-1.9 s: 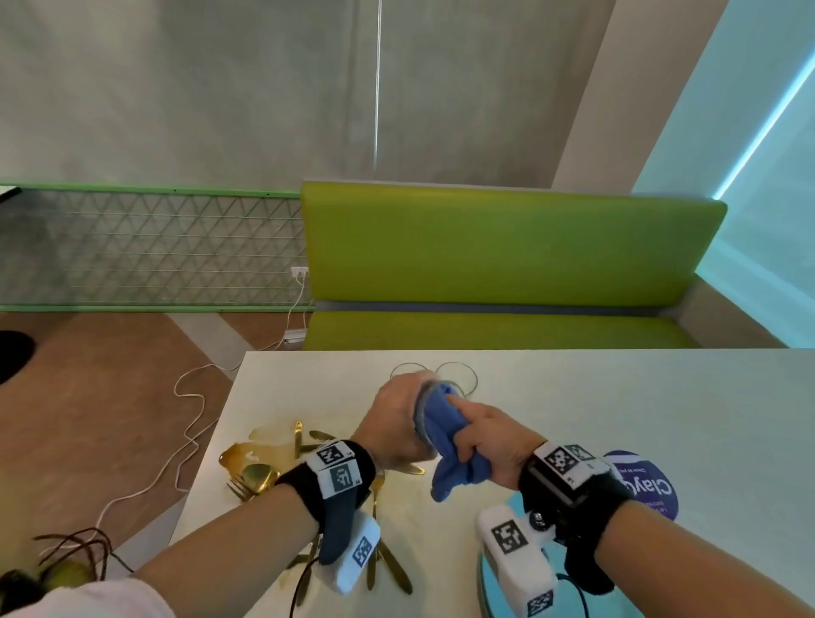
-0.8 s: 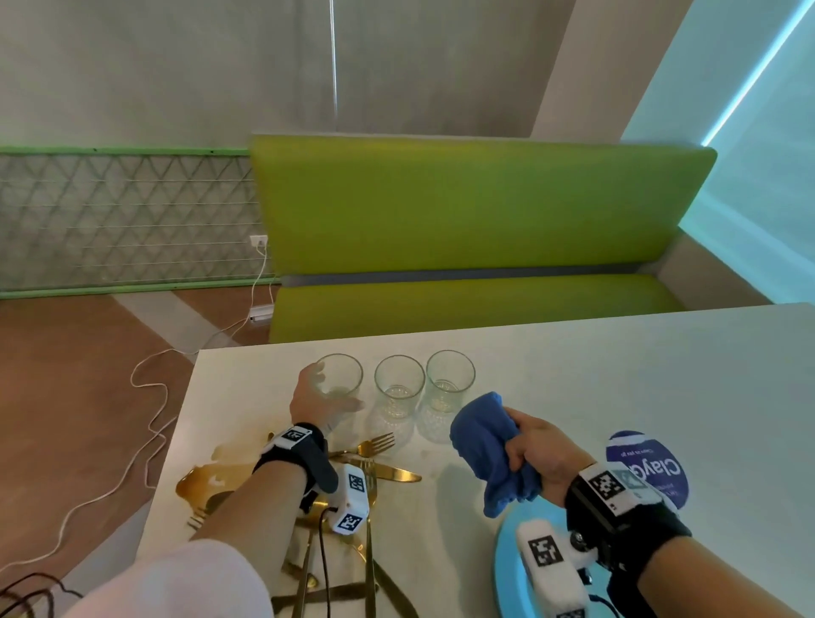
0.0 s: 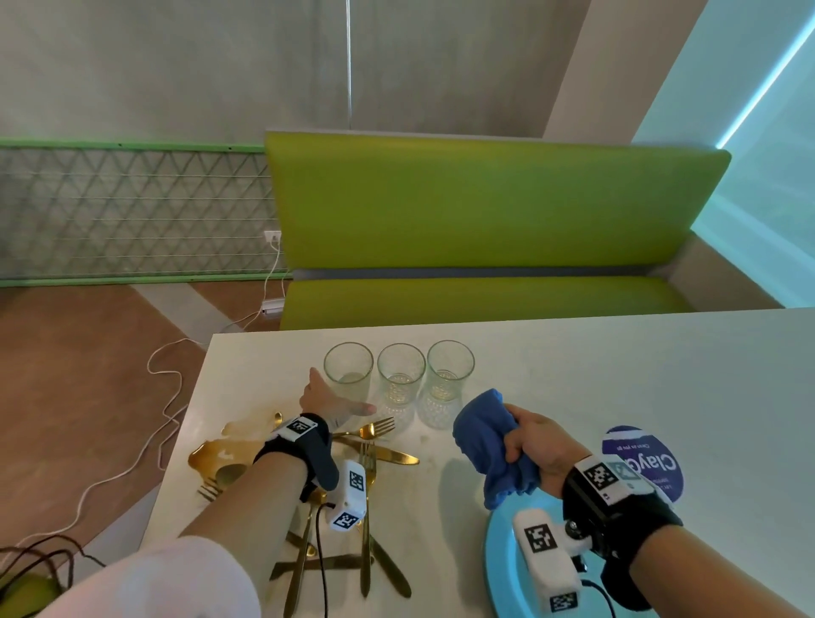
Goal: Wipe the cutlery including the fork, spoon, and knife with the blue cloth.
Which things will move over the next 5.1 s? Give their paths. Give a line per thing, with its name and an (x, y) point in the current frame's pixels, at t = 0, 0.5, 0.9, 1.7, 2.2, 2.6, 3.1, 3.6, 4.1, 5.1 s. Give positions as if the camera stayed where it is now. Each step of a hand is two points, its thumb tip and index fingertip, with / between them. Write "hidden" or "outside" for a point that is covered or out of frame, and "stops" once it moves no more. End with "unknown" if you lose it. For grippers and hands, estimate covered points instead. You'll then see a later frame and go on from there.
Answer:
blue cloth: (492, 446) (477, 478) (501, 510) (460, 524) (396, 535) (411, 573) (412, 518) (428, 536) (444, 512) outside
gold fork: (367, 520) (367, 520) (373, 513) (366, 595) outside outside outside (327, 597) (434, 576) (263, 609)
left hand: (376, 406)/(310, 370) (372, 506)/(357, 499) (364, 512)/(357, 522) (387, 533)/(389, 538) (373, 607)/(391, 585) outside (383, 600)/outside (363, 529)/(368, 537) (410, 587)/(414, 601) (308, 535)/(308, 532)
right hand: (507, 456)/(477, 421) (488, 429)/(465, 454) (509, 468)/(482, 481) (470, 449)/(480, 456) (410, 521)/(411, 506) (410, 533)/(427, 542) (404, 499)/(421, 485) (440, 467)/(435, 481) (450, 451)/(450, 481) outside

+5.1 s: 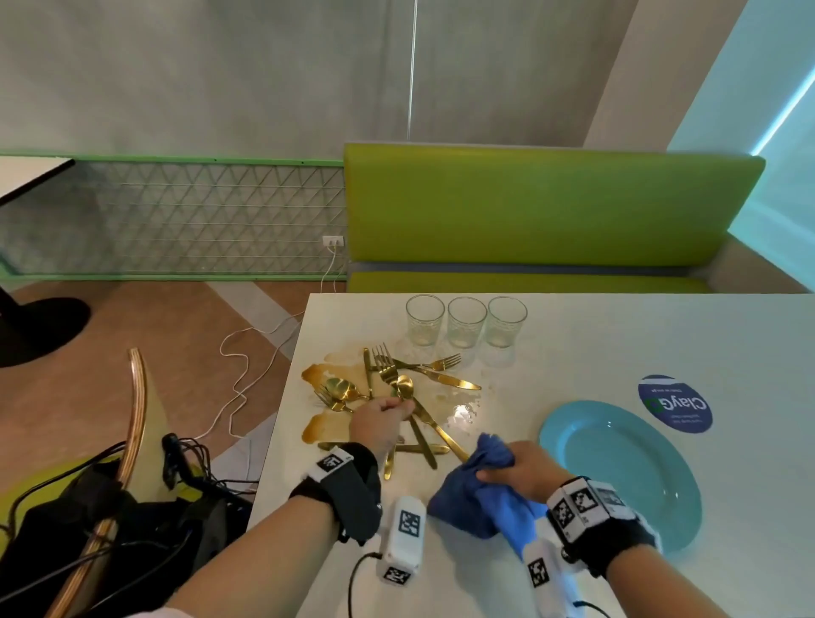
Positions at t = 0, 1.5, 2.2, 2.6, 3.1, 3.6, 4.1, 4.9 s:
blue cloth: (481, 497) (559, 393) (526, 397) (537, 373) (537, 374) (509, 398) (506, 388) (515, 419)
gold fork: (405, 405) (473, 561) stops
gold spoon: (397, 420) (397, 420) (460, 415) (509, 407) (507, 400) (516, 360) (512, 330) (436, 350)
left hand: (412, 401)/(411, 403) (399, 426)/(391, 432) (456, 418)/(463, 428) (501, 408)/(504, 413) (499, 406)/(500, 410) (496, 379)/(502, 382) (500, 407)/(501, 421) (449, 348)/(448, 352)
right hand: (477, 472)/(479, 469) (569, 384)/(553, 373) (528, 378)/(525, 375) (528, 372)/(548, 360) (531, 356)/(541, 359) (510, 371)/(505, 374) (504, 366)/(500, 375) (507, 413)/(508, 413)

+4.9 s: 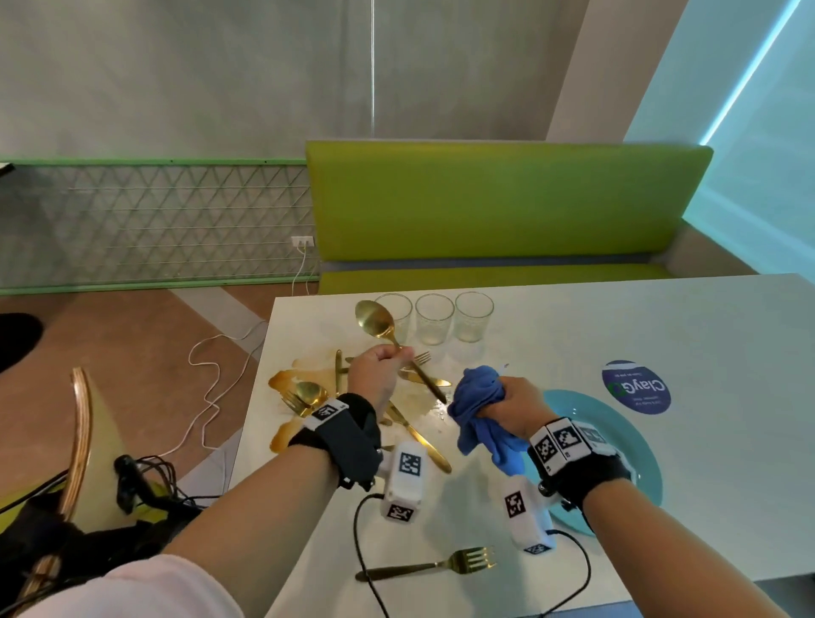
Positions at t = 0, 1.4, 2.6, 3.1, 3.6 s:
blue cloth: (481, 414) (508, 390) (518, 383) (513, 384) (464, 392)
gold spoon: (401, 350) (424, 546) stops
gold spoon: (338, 404) (338, 404) (341, 385) (352, 380) (367, 382)
left hand: (414, 348)/(413, 352) (341, 396)/(337, 397) (365, 409)/(353, 405) (362, 396)/(344, 409) (363, 396)/(372, 400)
right hand: (474, 409)/(474, 409) (494, 375)/(503, 377) (502, 371)/(507, 373) (497, 369)/(504, 375) (456, 365)/(462, 376)

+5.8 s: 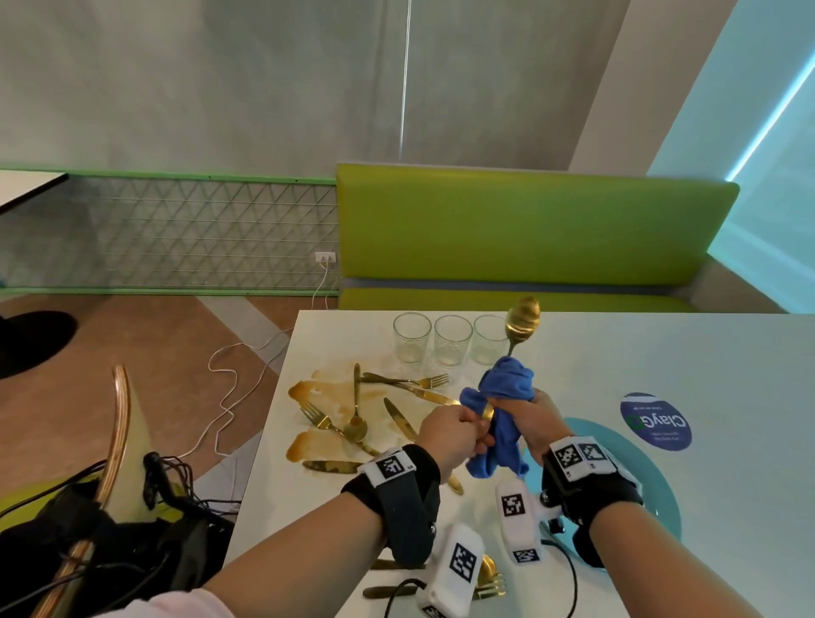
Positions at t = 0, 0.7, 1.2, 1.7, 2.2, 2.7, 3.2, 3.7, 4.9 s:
blue cloth: (500, 408) (474, 448) (522, 420) (510, 437) (530, 417) (502, 407) (478, 396) (441, 375) (448, 357)
gold spoon: (504, 363) (448, 385) (409, 463) (424, 547) stops
gold spoon: (357, 403) (357, 403) (357, 403) (357, 403) (357, 403) (350, 411) (369, 364) (422, 388) (416, 344)
left hand: (484, 421)/(486, 432) (453, 380)/(455, 381) (418, 456)/(416, 456) (426, 540)/(420, 532) (349, 398)/(361, 395) (357, 407)/(360, 412) (370, 364)/(366, 363) (422, 380)/(422, 380) (432, 358)/(429, 371)
right hand: (475, 393)/(492, 399) (449, 441)/(453, 427) (506, 405)/(515, 397) (496, 422)/(498, 418) (511, 407)/(518, 399) (502, 403)/(495, 398) (475, 396)/(469, 386) (426, 343)/(438, 345) (463, 322)/(454, 338)

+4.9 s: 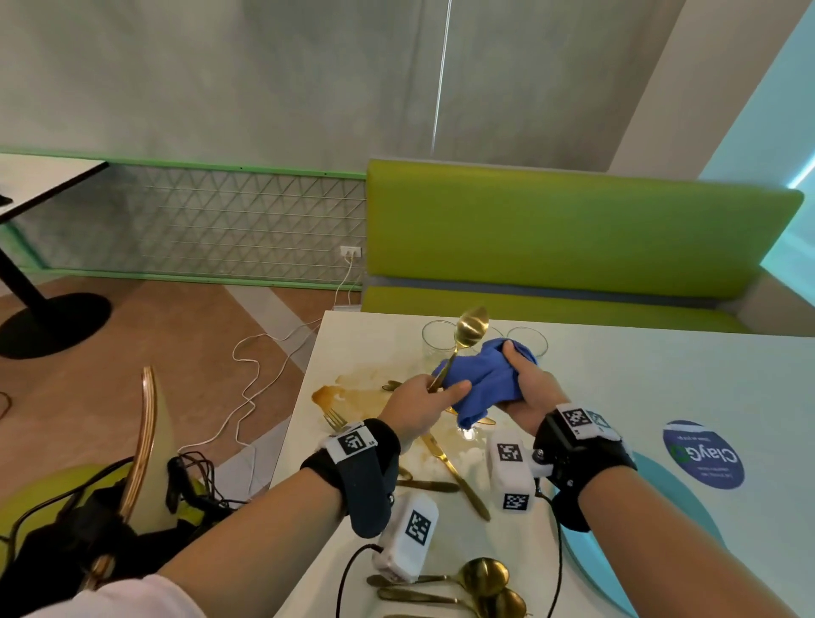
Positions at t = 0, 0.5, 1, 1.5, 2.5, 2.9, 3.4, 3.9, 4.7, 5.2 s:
blue cloth: (484, 378) (452, 409) (479, 415) (507, 333) (521, 358) (496, 409) (477, 460) (508, 448) (527, 435) (542, 421)
gold spoon: (450, 361) (467, 331) (450, 327) (480, 374) (503, 407) (509, 366) (474, 395) (413, 380) (450, 581) (450, 581)
gold fork: (344, 427) (344, 427) (344, 427) (344, 427) (344, 427) (344, 427) (344, 427) (344, 427) (344, 427) (377, 438)
left hand: (469, 380)/(464, 394) (463, 366)/(457, 369) (455, 342)/(457, 361) (477, 377)/(486, 388) (503, 395)/(512, 427) (499, 433)/(505, 463) (473, 405)/(480, 410) (418, 373)/(418, 375) (436, 489)/(425, 495) (374, 427)/(356, 441)
right hand: (502, 341)/(490, 357) (492, 351)/(503, 383) (483, 371)/(482, 385) (524, 320)/(498, 326) (514, 338)/(514, 366) (481, 392)/(490, 411) (463, 447)/(461, 447) (498, 440)/(497, 443) (507, 412)/(519, 413) (534, 376)/(529, 399)

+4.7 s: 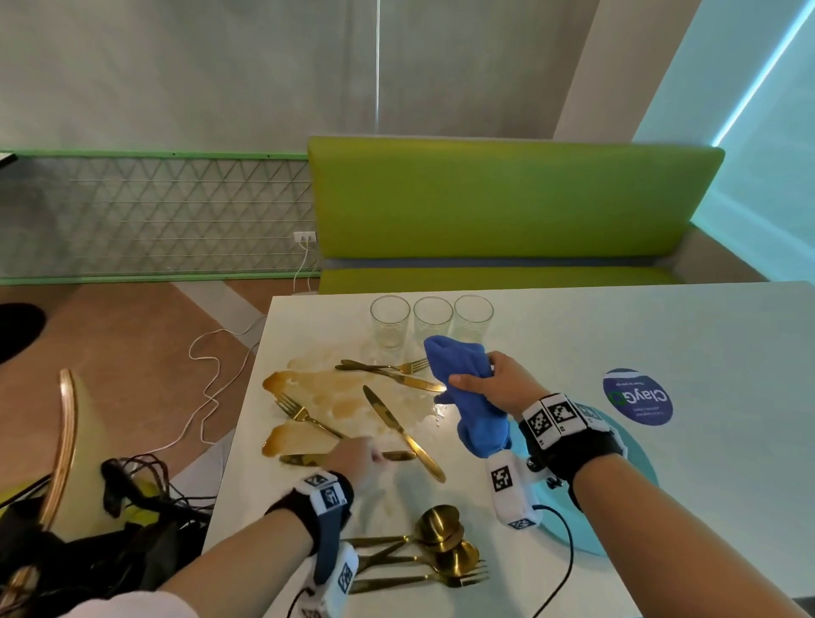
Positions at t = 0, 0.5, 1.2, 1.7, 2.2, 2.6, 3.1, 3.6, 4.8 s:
blue cloth: (469, 395) (484, 381) (410, 349) (397, 371) (414, 363) (427, 369) (427, 373) (424, 373) (457, 401)
gold fork: (318, 424) (321, 424) (354, 370) (365, 416) (381, 410) (364, 387) (407, 375) (409, 346) (367, 449)
left hand: (389, 458)/(380, 465) (327, 407)/(312, 422) (356, 353)/(359, 374) (380, 389)/(367, 402) (392, 408)/(391, 414) (376, 388)/(382, 394) (407, 377)/(417, 388) (413, 398)/(415, 402) (375, 448)/(371, 447)
right hand: (448, 375)/(461, 375) (474, 339)/(472, 361) (431, 320)/(408, 328) (375, 368)/(379, 371) (397, 358)/(408, 360) (432, 326)/(440, 346) (411, 350)/(415, 357) (409, 355)/(411, 363) (426, 362)/(447, 379)

